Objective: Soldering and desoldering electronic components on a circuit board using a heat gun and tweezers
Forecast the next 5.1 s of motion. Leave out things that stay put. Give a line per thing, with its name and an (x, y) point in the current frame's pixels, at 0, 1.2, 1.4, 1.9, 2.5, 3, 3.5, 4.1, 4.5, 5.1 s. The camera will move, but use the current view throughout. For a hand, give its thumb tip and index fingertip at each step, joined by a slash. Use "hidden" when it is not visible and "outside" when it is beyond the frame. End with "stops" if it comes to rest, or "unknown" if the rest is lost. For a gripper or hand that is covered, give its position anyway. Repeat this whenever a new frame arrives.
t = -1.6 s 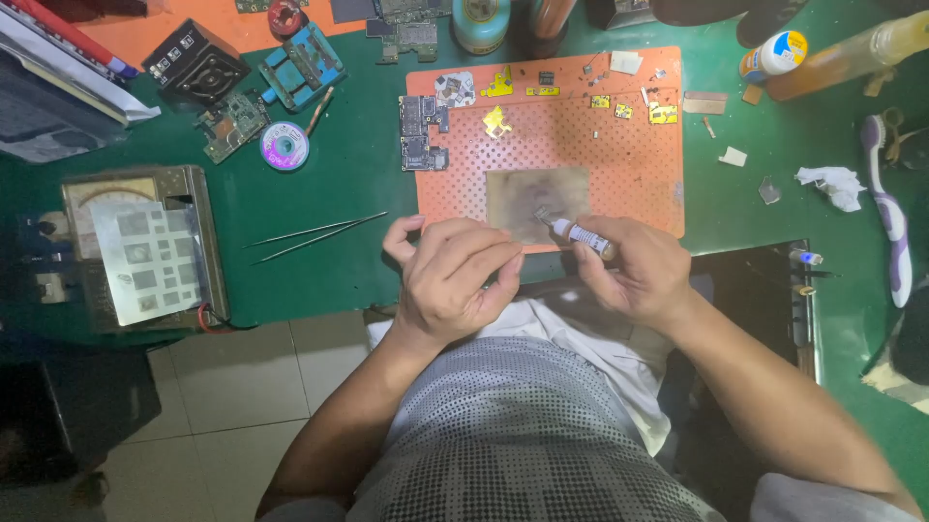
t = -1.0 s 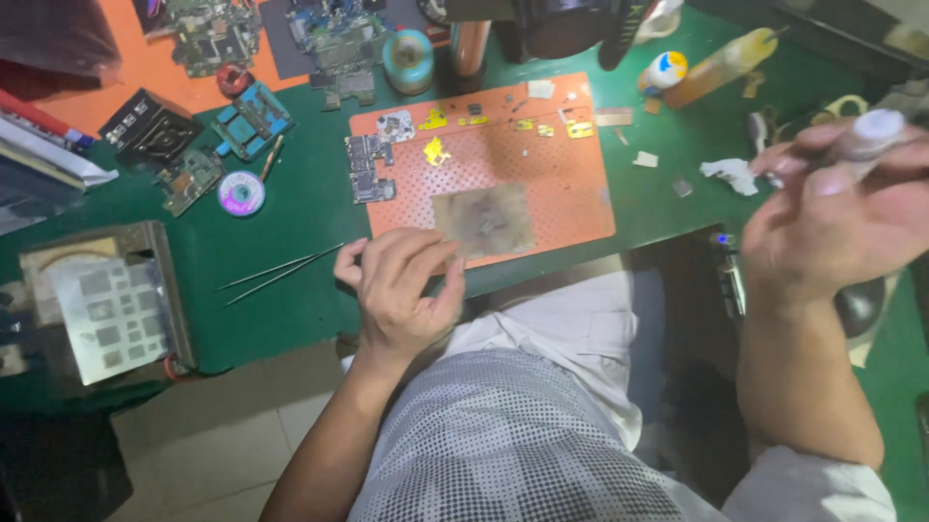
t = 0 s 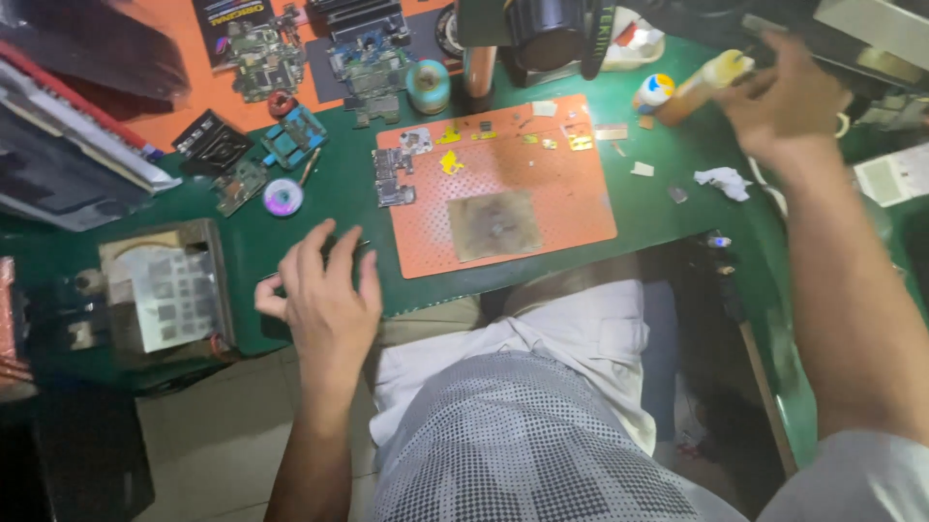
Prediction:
metal tweezers: (363, 244) (571, 222) (572, 224) (568, 199) (564, 207) (569, 219) (565, 225) stops
teal heat gun with black hose: hidden hidden hidden hidden (263, 100) (343, 117) (383, 136) (418, 157) (426, 169) (431, 177)
right hand: (714, 86)/(763, 41) (557, 235)/(556, 220) (554, 238)/(556, 215) (554, 207)/(555, 188) (550, 215)/(543, 204) (551, 226)/(548, 211) (545, 225)/(541, 211) stops

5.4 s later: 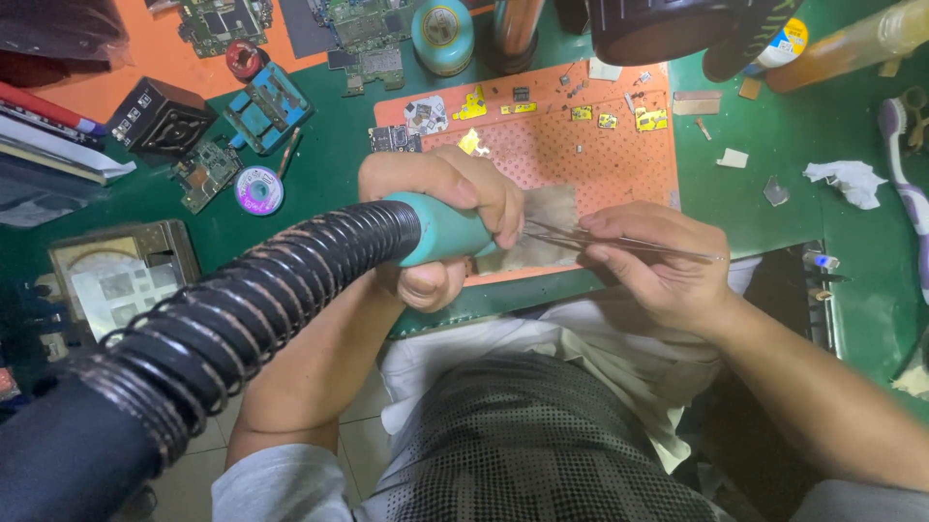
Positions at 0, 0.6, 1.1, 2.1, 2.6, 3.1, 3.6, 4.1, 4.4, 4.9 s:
teal heat gun with black hose: (440, 231) (435, 238) (442, 237) (436, 234) (447, 243) (440, 242) (438, 232) (443, 242) (451, 252) (439, 244)
left hand: (437, 279)/(468, 198) (417, 292)/(452, 205) (442, 289)/(475, 210) (418, 291)/(451, 206) (439, 295)/(472, 215) (432, 295)/(461, 212) (416, 287)/(456, 207) (421, 295)/(460, 214) (435, 303)/(469, 223) (431, 298)/(458, 210)

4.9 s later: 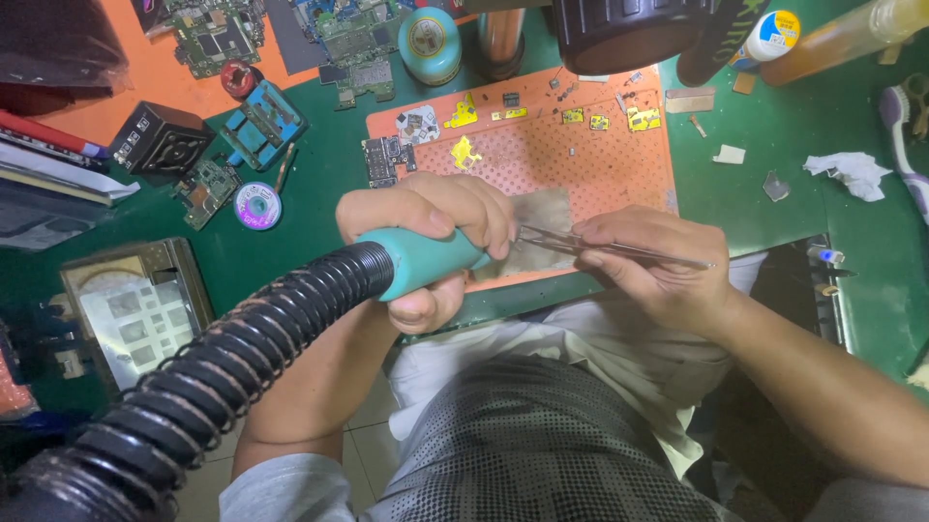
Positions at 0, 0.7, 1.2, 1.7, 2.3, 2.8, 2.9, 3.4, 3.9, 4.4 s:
teal heat gun with black hose: (420, 260) (410, 242) (409, 236) (417, 241) (426, 251) (427, 249) (422, 250) (426, 257) (420, 255) (418, 246)
left hand: (412, 314)/(439, 225) (395, 286)/(426, 212) (396, 279)/(430, 209) (400, 287)/(433, 212) (416, 292)/(442, 221) (420, 301)/(449, 221) (416, 300)/(444, 220) (393, 322)/(460, 239) (381, 318)/(453, 229) (379, 305)/(442, 225)

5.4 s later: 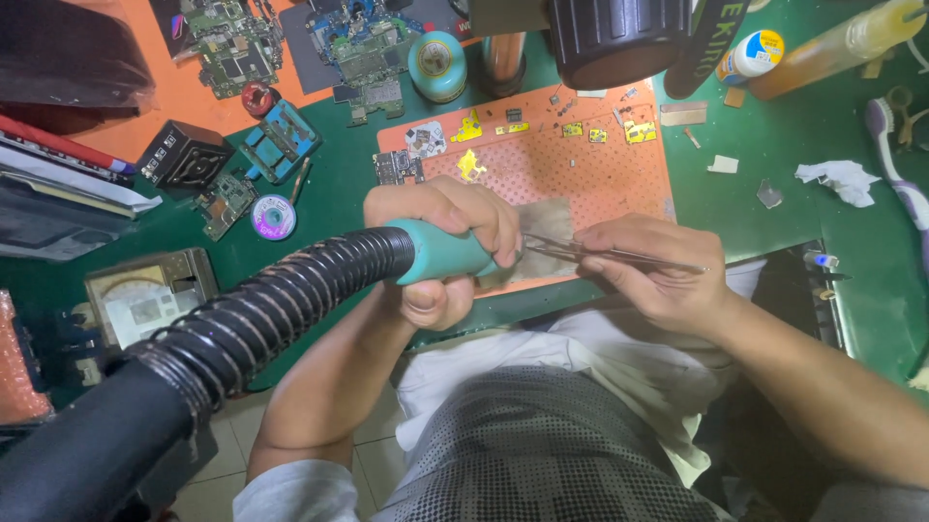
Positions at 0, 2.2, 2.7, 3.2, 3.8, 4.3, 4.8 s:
metal tweezers: (613, 254) (614, 276) (624, 260) (620, 259) (620, 254) (607, 261) (606, 259)
right hand: (587, 261)/(587, 246) (600, 292)/(590, 268) (602, 272)/(600, 253) (596, 269)/(593, 250) (593, 258)/(600, 248) (574, 267)/(580, 249) (572, 270)/(577, 249)

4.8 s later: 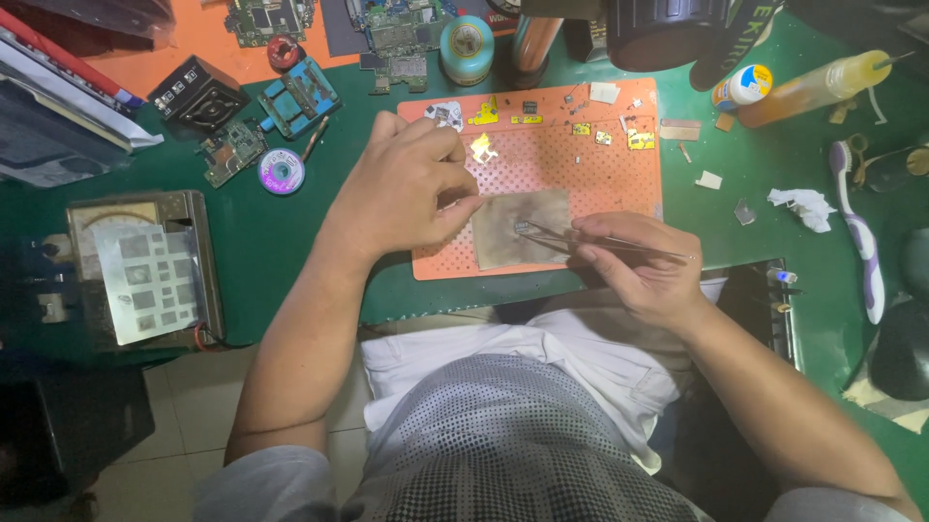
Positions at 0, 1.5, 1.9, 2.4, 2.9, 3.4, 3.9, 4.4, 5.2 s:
metal tweezers: (605, 244) (637, 226) (647, 230) (643, 259) (684, 209) (755, 149) (776, 203) (699, 254) (632, 248)
tiny square chip: (523, 228) (554, 200) stops
small shiny metal shield: (483, 149) (483, 149) (480, 146) (553, 228) (637, 200) (719, 162) stops
dark phone logic board: (411, 156) (411, 156) (411, 156) (411, 156) (411, 156) (411, 156) (420, 168) (508, 217) (508, 216)
left hand: (478, 199)/(464, 197) (479, 190)/(464, 189) (488, 163)/(470, 153) (553, 237)/(548, 227) (510, 203)/(490, 200) (417, 198)/(395, 126) (438, 219)/(408, 146) (494, 269)/(494, 181) (486, 250)/(480, 179)
right hand: (573, 251)/(580, 232) (607, 225)/(617, 214) (615, 229)/(627, 215) (629, 258)/(621, 240) (675, 210)/(675, 201) (757, 169)/(754, 172) (755, 202)/(740, 208) (687, 252)/(642, 245) (613, 253)/(606, 231)

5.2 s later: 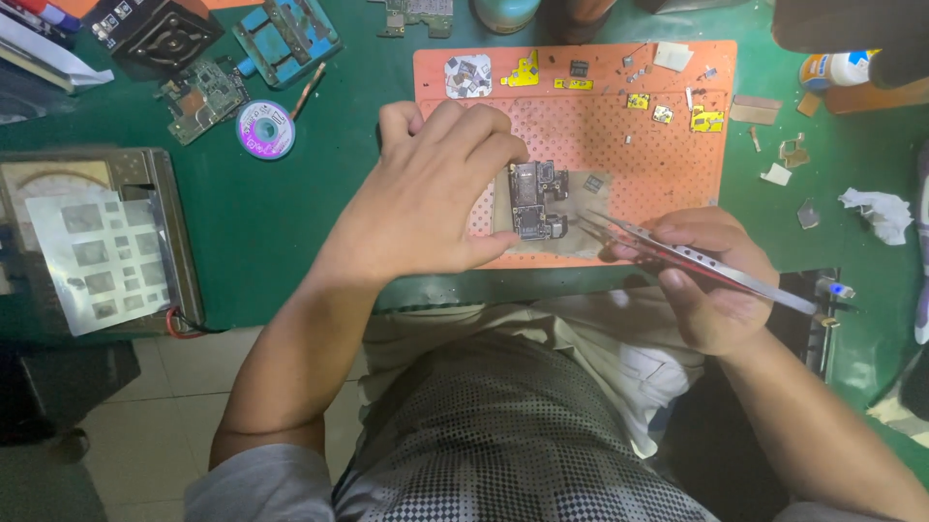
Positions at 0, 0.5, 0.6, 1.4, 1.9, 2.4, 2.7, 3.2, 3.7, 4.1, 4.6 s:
metal tweezers: (694, 262) (613, 302) (605, 295) (580, 279) stops
left hand: (512, 245)/(514, 161) (527, 236)/(529, 174) (528, 237)/(523, 175) (527, 212)/(536, 166) (527, 215)/(536, 167) (523, 213)/(536, 169) stops
right hand: (669, 266)/(662, 238) (598, 306)/(612, 296) (596, 304)/(605, 289) (586, 330)/(567, 282) stops

